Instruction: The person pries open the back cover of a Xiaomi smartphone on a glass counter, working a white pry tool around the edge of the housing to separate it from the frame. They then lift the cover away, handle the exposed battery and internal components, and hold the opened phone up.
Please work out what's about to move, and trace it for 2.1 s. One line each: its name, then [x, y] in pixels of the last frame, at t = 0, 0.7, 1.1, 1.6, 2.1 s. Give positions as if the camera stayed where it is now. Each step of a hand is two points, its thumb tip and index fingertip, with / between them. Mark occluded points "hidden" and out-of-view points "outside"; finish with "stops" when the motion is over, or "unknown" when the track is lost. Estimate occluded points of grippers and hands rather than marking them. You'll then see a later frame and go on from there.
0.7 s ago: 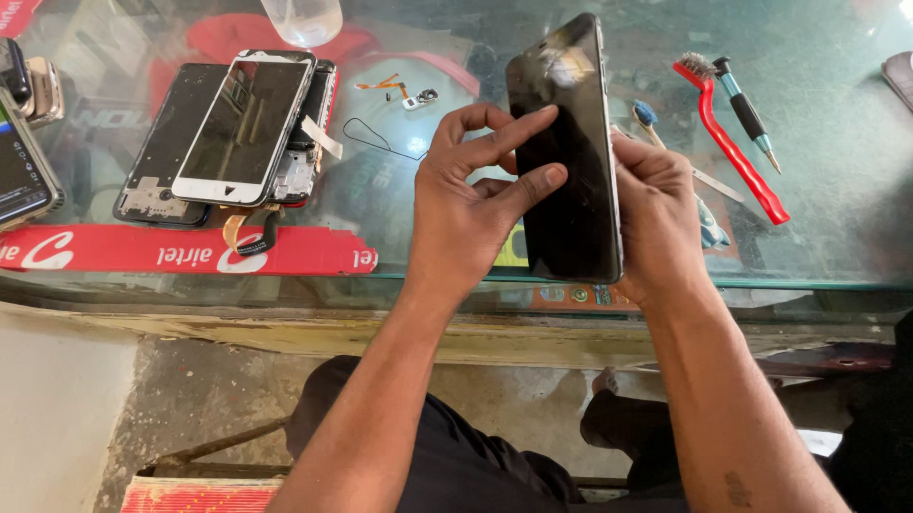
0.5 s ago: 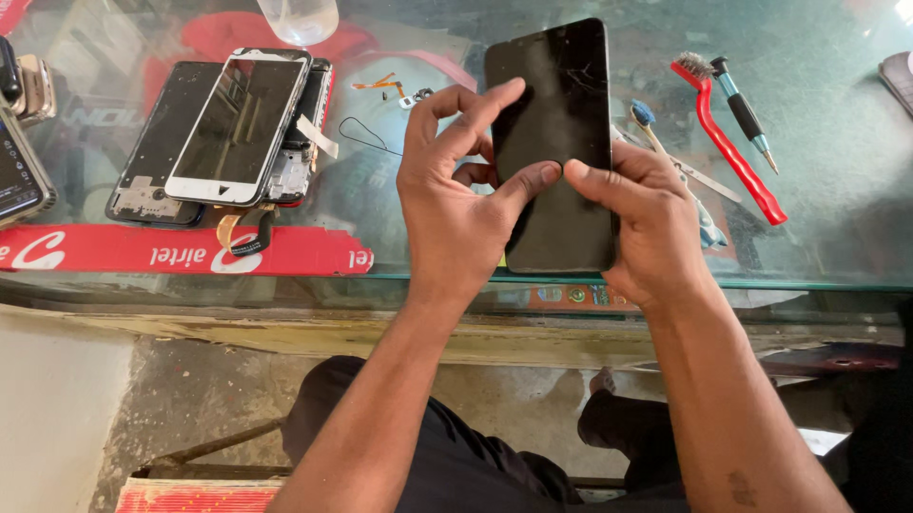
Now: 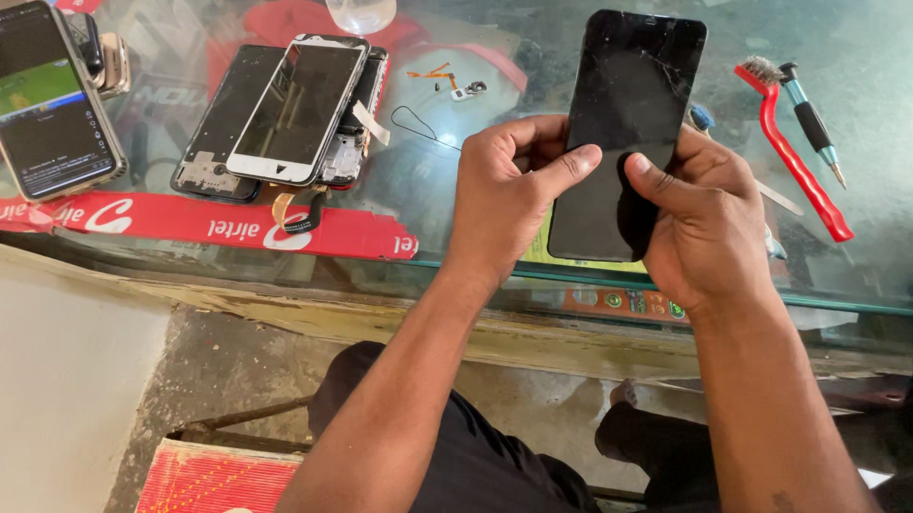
black Xiaomi smartphone without back cover: [625, 137] [645, 130] [644, 140] [636, 133] [640, 128]
left hand: [594, 151]/[596, 142] [627, 181]/[628, 111] [621, 175]/[627, 125] [613, 151]/[627, 97] [611, 143]/[625, 95]
right hand: [631, 160]/[619, 124] [636, 161]/[613, 122] [625, 171]/[623, 137] [674, 138]/[637, 123] [686, 134]/[638, 137]

